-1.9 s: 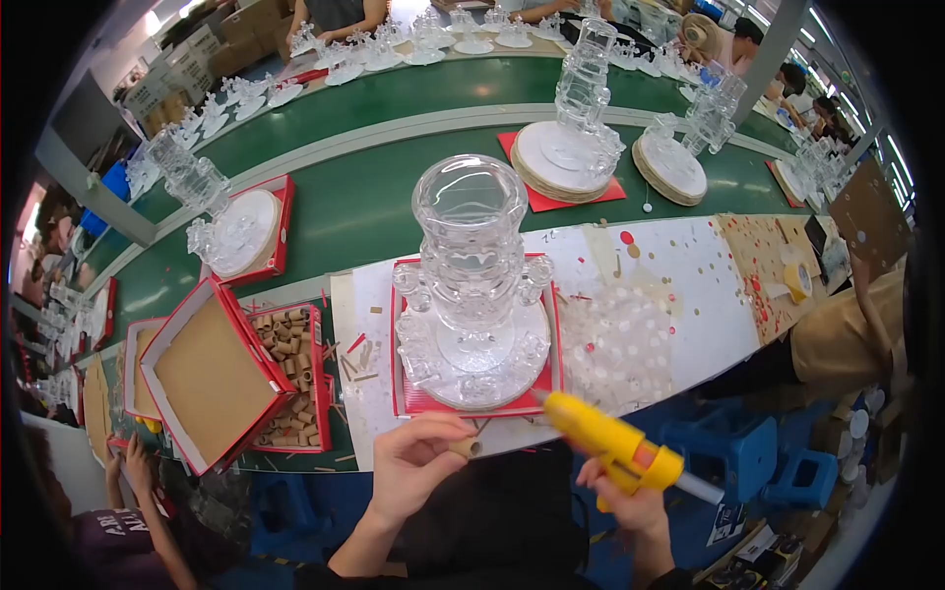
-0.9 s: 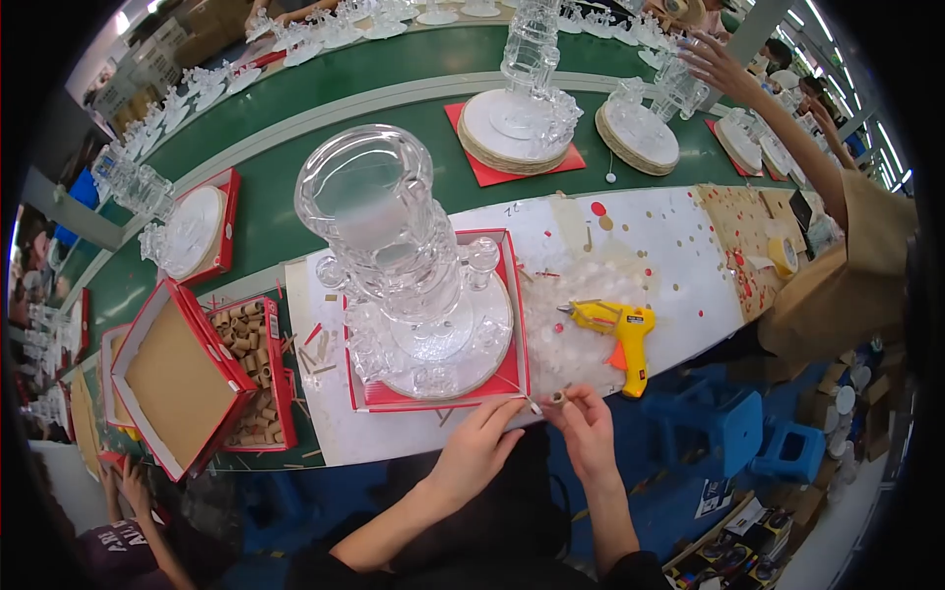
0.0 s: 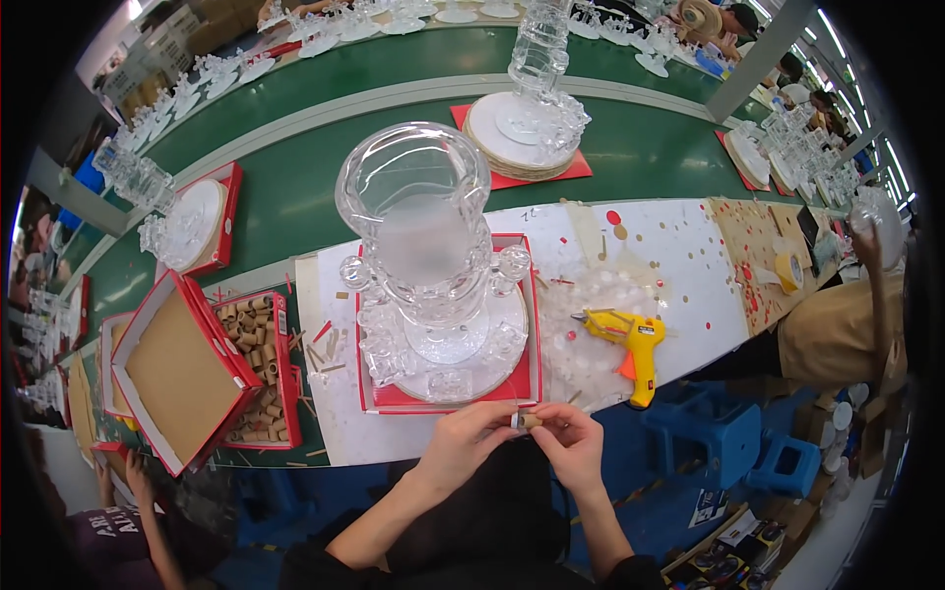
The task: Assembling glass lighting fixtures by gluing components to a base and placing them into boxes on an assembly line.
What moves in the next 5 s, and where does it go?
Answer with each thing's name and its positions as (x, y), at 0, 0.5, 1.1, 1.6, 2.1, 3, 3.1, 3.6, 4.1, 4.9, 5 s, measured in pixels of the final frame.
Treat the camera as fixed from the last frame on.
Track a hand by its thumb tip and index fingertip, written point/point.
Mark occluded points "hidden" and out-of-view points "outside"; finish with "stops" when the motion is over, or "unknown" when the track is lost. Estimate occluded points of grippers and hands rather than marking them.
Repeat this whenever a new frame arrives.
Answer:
yellow hot glue gun: (633, 341) (633, 341) (633, 341) (630, 339) (660, 359) (614, 440) (614, 439) (612, 431) (612, 434) (613, 441) (613, 444)
small cardboard tube: (529, 420) (527, 421) (523, 416) (511, 412) (511, 410) (516, 408) stops
small white cap: (515, 420) (515, 421) (511, 417) (498, 412) (498, 409) (502, 407) stops
left hand: (511, 431)/(517, 405) (510, 431)/(516, 406) (508, 429)/(514, 406) (493, 421)/(498, 400) stops
right hand: (535, 431)/(538, 413) (534, 427)/(537, 411) (530, 425)/(532, 412) (638, 376)/(656, 363) (639, 401)/(634, 378) (599, 475)/(599, 452) (598, 474)/(597, 451) (597, 466)/(595, 443) (597, 471)/(597, 447) (596, 475)/(597, 452) (594, 478)/(596, 457)

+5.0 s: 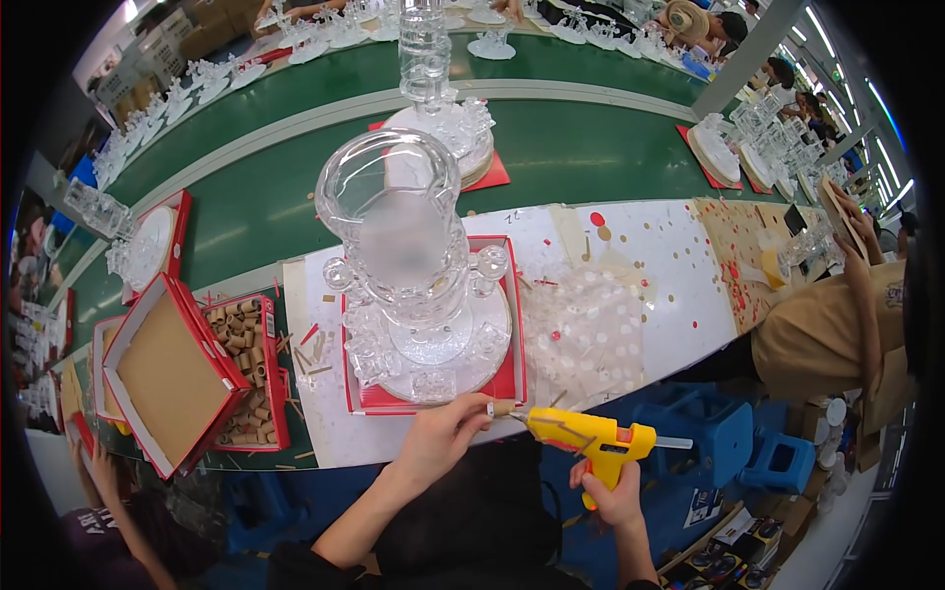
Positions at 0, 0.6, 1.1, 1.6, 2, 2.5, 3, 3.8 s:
yellow hot glue gun: (600, 442) (632, 439) (628, 424) (622, 361) (621, 322) (611, 321) (609, 323) (630, 257)
glass fixture on round white base: (415, 277) (415, 277) (415, 277) (415, 277) (415, 277) (285, 197) (203, 176) (128, 232)
red cardboard box tray: (434, 330) (434, 330) (434, 330) (434, 330) (434, 330) (333, 305) (236, 222) (150, 268)
left hand: (482, 417)/(487, 399) (504, 402)/(491, 402) (490, 411)/(496, 403) (497, 404)/(500, 400) (476, 397)/(425, 330) (274, 64)/(227, 38) (194, 130)/(173, 112) (187, 431)/(182, 417)
right hand: (582, 477)/(583, 457) (610, 472)/(617, 455) (605, 457)/(612, 440) (600, 398)/(609, 373) (603, 350)/(608, 330) (588, 346)/(593, 331) (584, 347)/(593, 329) (643, 327)/(640, 306)

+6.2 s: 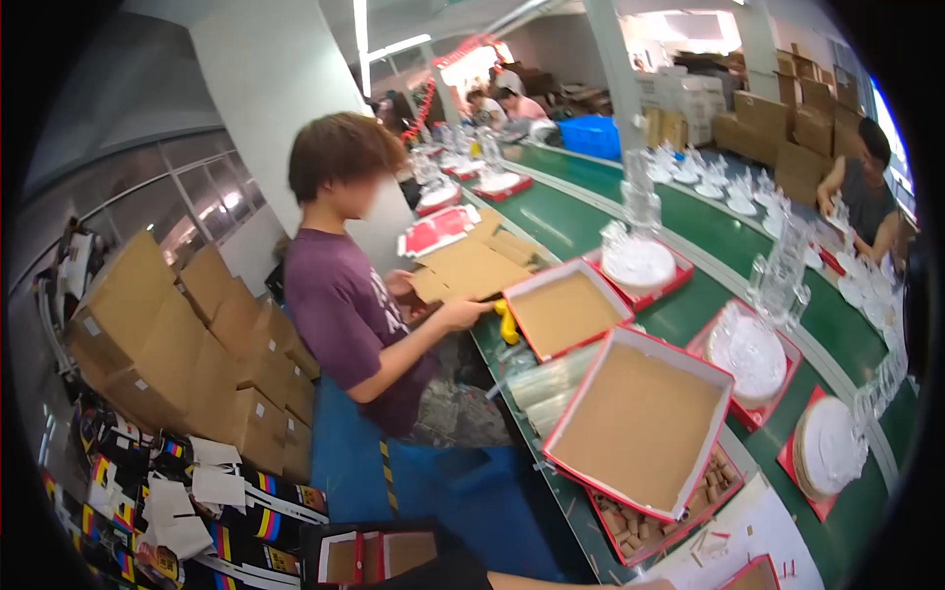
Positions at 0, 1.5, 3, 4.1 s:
red cardboard box tray: (750, 577) outside stops

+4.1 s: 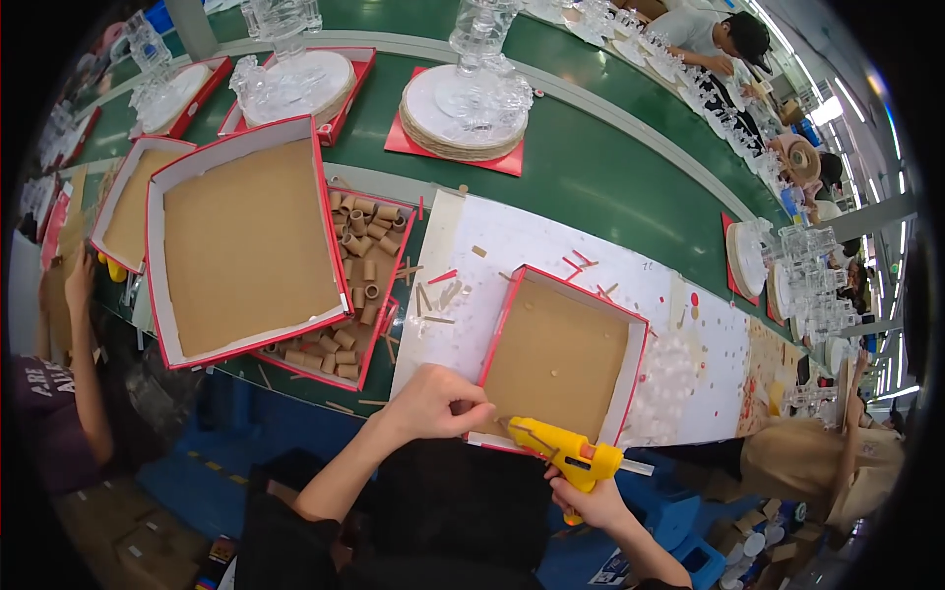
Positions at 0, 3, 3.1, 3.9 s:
yellow hot glue gun: (570, 454) (677, 388) stops
glass fixture on round white base: (470, 77) (429, 56) (415, 49) (584, 272)
left hand: (485, 408)/(476, 411) (406, 15)/(375, 27) (416, 7)/(386, 26) (513, 215)/(500, 187)
right hand: (551, 484)/(551, 473) (643, 390)/(648, 378) (643, 392)/(650, 380) (644, 397)/(659, 380)

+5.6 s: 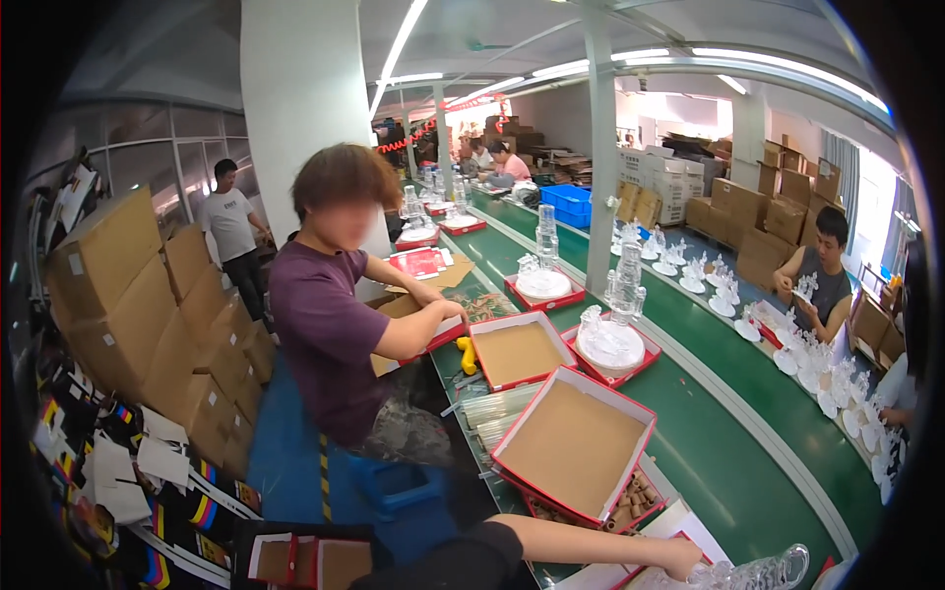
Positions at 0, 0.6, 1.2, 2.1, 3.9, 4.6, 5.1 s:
red cardboard box tray: (672, 568) (672, 568) (679, 575) outside outside stops
glass fixture on round white base: (738, 575) (738, 575) (754, 580) outside outside stops
left hand: (684, 581)/(684, 567) outside/(680, 589) (687, 580)/(689, 571) outside (586, 554)/(599, 544) (595, 576)/(605, 568) outside

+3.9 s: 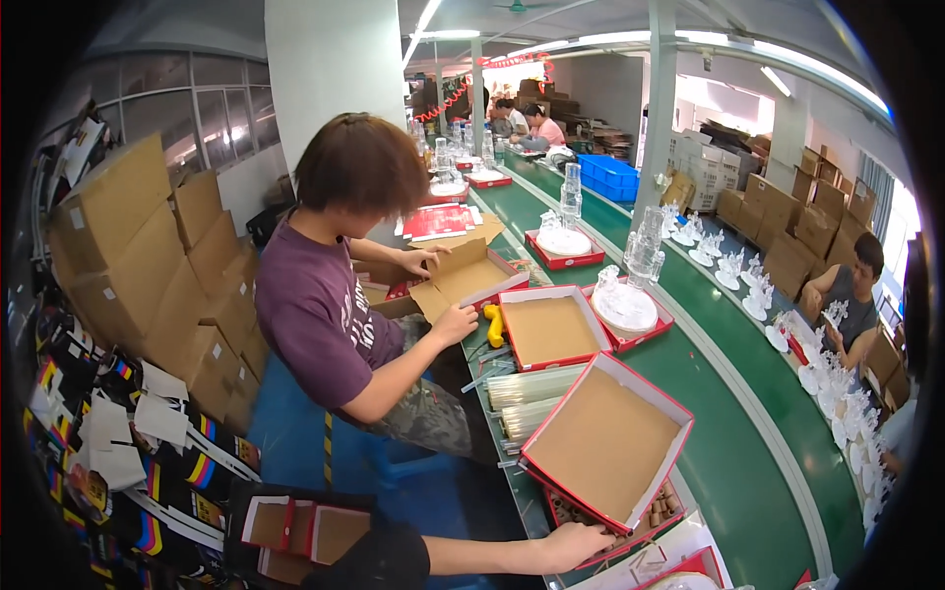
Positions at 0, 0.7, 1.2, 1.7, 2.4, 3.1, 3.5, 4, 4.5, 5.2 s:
left hand: (590, 552)/(605, 542) (601, 581)/(611, 573) outside outside outside outside outside outside outside outside

